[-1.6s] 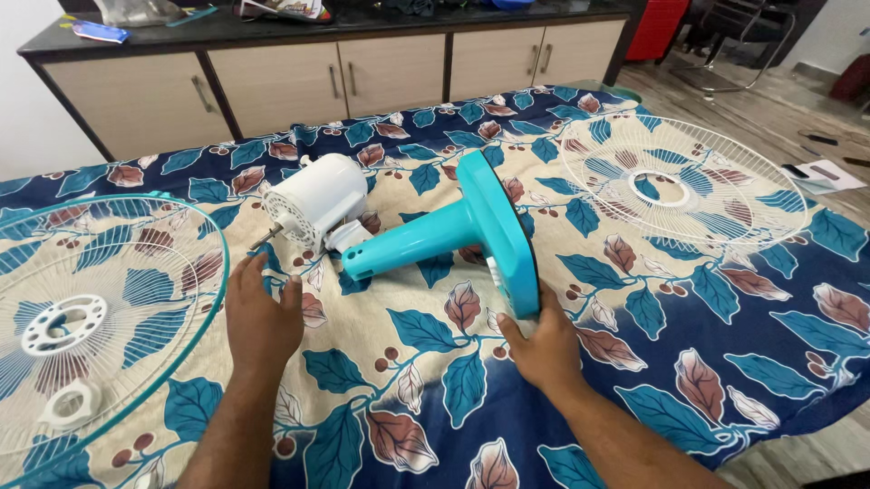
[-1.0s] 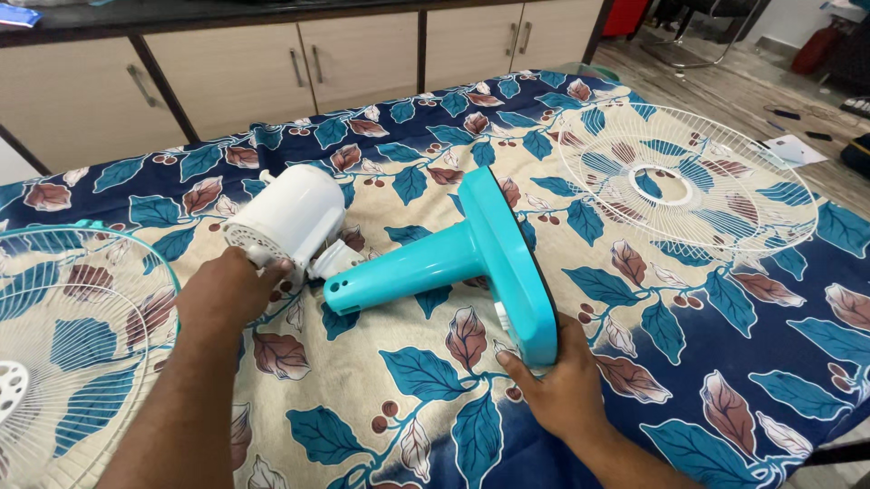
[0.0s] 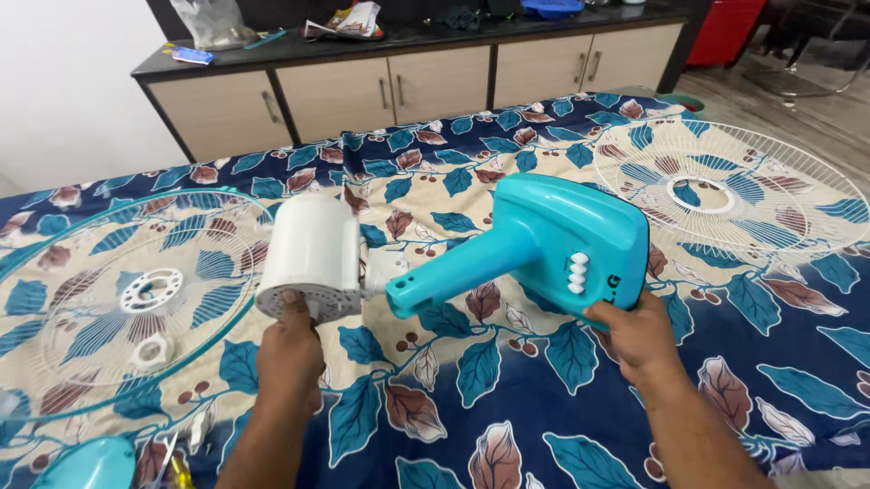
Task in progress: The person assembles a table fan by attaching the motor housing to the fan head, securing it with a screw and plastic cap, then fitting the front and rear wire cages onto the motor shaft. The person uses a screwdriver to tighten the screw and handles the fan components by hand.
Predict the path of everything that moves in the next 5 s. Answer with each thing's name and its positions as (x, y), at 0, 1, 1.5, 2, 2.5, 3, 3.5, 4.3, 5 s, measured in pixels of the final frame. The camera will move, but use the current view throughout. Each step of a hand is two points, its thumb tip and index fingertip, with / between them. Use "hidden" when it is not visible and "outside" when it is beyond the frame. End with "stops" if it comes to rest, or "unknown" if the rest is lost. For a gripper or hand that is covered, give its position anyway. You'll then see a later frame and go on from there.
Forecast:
white fan motor housing: (313, 258) (327, 377) (318, 389) (326, 395) (316, 379) (302, 383) (298, 380) (298, 381) (301, 371)
teal fan base with neck: (537, 247) (556, 288) (553, 302) (554, 291) (557, 290) (563, 292) (576, 309) (573, 300) (542, 298)
left hand: (289, 290)/(322, 335) (339, 423)/(353, 443) (357, 452)/(361, 468) (356, 424)/(258, 400) (359, 425)/(313, 384) (345, 416)/(291, 386) (345, 412)/(288, 386) (332, 426)/(283, 399) (338, 418)/(291, 387)
right hand: (590, 311)/(593, 292) (614, 359)/(651, 327) (509, 402)/(524, 365) (479, 335)/(480, 320) (475, 329)/(475, 320) (470, 313)/(473, 305) (472, 320)/(481, 308) (472, 304)/(478, 296) (448, 308)/(457, 301)

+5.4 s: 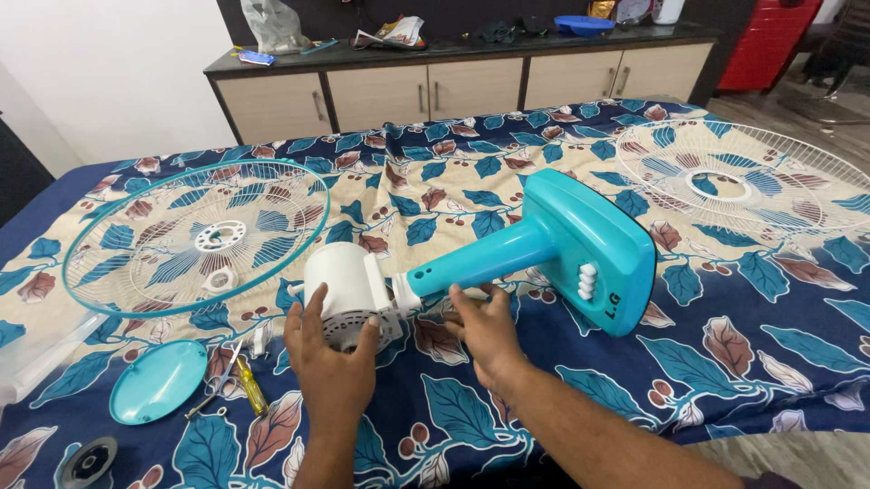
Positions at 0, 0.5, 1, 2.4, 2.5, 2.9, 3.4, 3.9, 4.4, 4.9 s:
metal bolt: (198, 406) hidden hidden (394, 367) (413, 369) (443, 324) (479, 306) (479, 305) (485, 297) (419, 261)
left hand: (373, 324)/(322, 289) (249, 351)/(241, 349) (223, 397)/(213, 394) (385, 379)/(376, 374) (409, 373)/(399, 371) (308, 367)/(296, 372) (239, 406)/(222, 413) (394, 386)/(407, 376) (421, 302)/(430, 312) (415, 301)/(426, 314)
right hand: (454, 291)/(471, 283) (424, 344)/(434, 339) (424, 343)/(433, 342) (414, 375)/(419, 339) (412, 375)/(411, 355) (439, 334)/(445, 309) (469, 306)/(474, 298) (472, 305)/(476, 297) (479, 297)/(484, 288) (418, 258)/(426, 249)

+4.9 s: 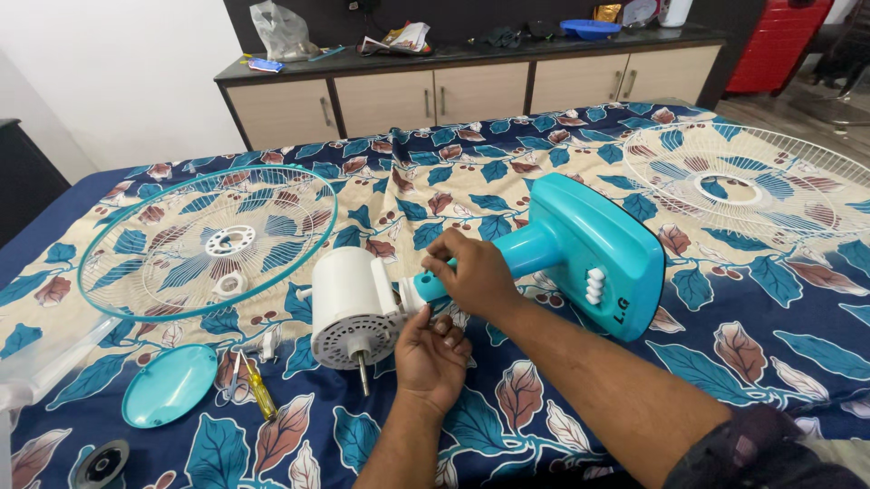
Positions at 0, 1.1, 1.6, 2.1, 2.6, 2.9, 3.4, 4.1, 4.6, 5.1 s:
metal bolt: (426, 269) hidden hidden hidden (436, 250) (419, 261) (426, 251) (424, 246) (413, 268) hidden
left hand: (422, 307)/(433, 320) (420, 306)/(433, 323) (413, 305)/(433, 323) (416, 305)/(429, 320) (415, 315)/(436, 323) (419, 320)/(438, 325) (416, 319)/(435, 321) (417, 320)/(437, 321) (450, 328)/(458, 316) (425, 318)/(433, 330)
right hand: (424, 265)/(433, 256) (422, 280)/(428, 273) (424, 280)/(427, 276) (426, 272)/(427, 265) (439, 250)/(442, 244) (423, 265)/(426, 260) (432, 252)/(434, 245) (427, 246)/(429, 241) (417, 270)/(418, 264) (439, 277)/(417, 278)

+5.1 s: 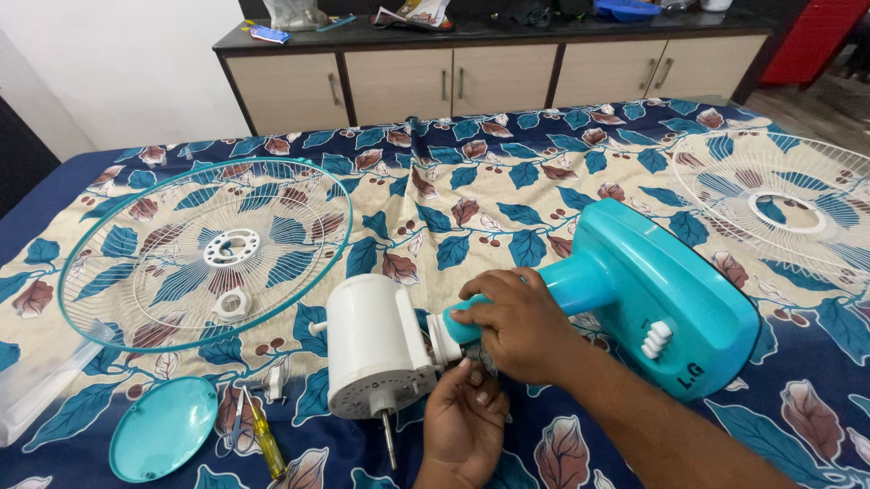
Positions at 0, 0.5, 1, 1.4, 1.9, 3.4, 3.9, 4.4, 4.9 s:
white fan motor housing: (375, 344) (375, 344) (375, 344) (375, 344) (375, 344) (362, 315) (400, 390) (394, 403) (384, 372)
teal fan base with neck: (618, 288) (618, 288) (618, 288) (618, 288) (618, 288) (617, 287) (620, 283) (615, 275) (593, 261)
left hand: (460, 362)/(469, 377) (466, 361)/(474, 375) (475, 376)/(494, 366) (495, 395)/(488, 358) (426, 446)/(427, 422) (375, 453)/(479, 369) (410, 448)/(488, 382) (445, 382)/(503, 342) (433, 313)/(437, 288)
right hand: (482, 323)/(456, 322) (495, 347)/(466, 313) (499, 398)/(491, 377) (498, 393)/(494, 378) (623, 402)/(610, 391) (652, 394)/(705, 370) (685, 369)/(734, 366) (686, 284)/(752, 293) (503, 394)/(504, 341)

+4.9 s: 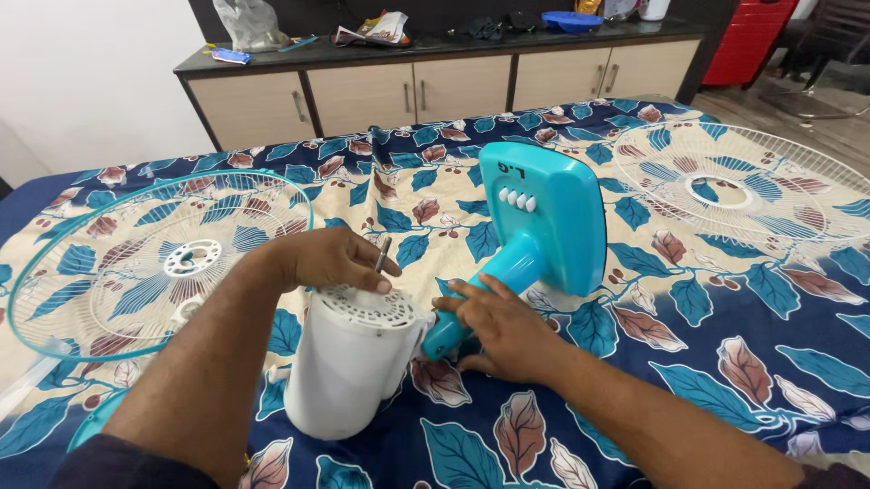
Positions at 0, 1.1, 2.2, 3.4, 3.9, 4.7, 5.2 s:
white fan motor housing: (348, 361) (331, 326) (320, 314) (319, 315) (318, 311) (344, 320) (341, 324)
teal fan base with neck: (533, 238) (497, 220) (534, 255) (535, 259) (534, 265) (556, 254) (555, 256)
metal bolt: hidden (421, 319) (403, 295) (399, 290) (401, 288) (423, 284) (421, 287)
left hand: (386, 293)/(393, 274) (417, 329)/(416, 319) (397, 309)/(409, 304) (392, 310)/(396, 300) (369, 307)/(388, 298) (397, 309)/(415, 302) (418, 308)/(419, 298)
right hand: (458, 368)/(455, 316) (441, 338)/(417, 282) (437, 345)/(438, 282) (589, 318)/(613, 328) (481, 300)/(465, 326) (511, 290)/(495, 321) (465, 315)/(471, 313)

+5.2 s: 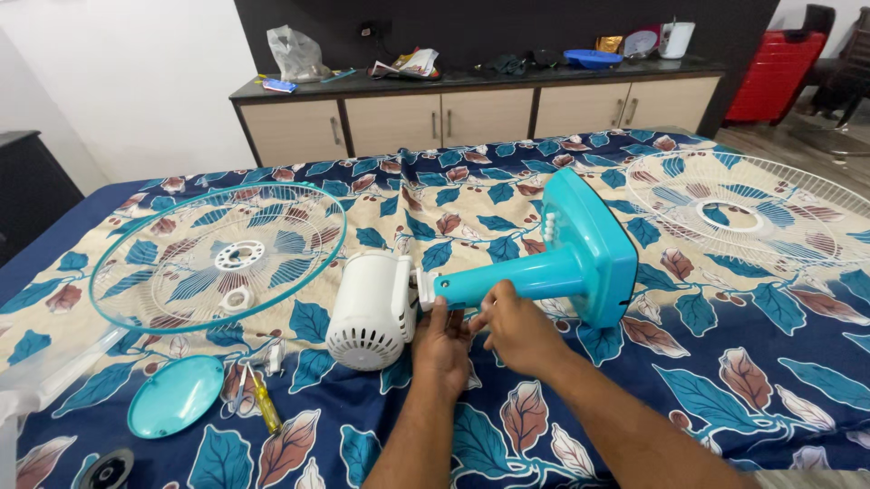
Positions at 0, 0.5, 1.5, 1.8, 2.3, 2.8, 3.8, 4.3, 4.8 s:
right hand: (484, 304)/(489, 304) (460, 278)/(456, 261) (450, 284)/(446, 277) (452, 291)/(447, 286) (451, 290)/(447, 283) (449, 289)/(448, 284) (466, 319)/(477, 325) (450, 303)/(455, 292) (450, 303)/(452, 277)

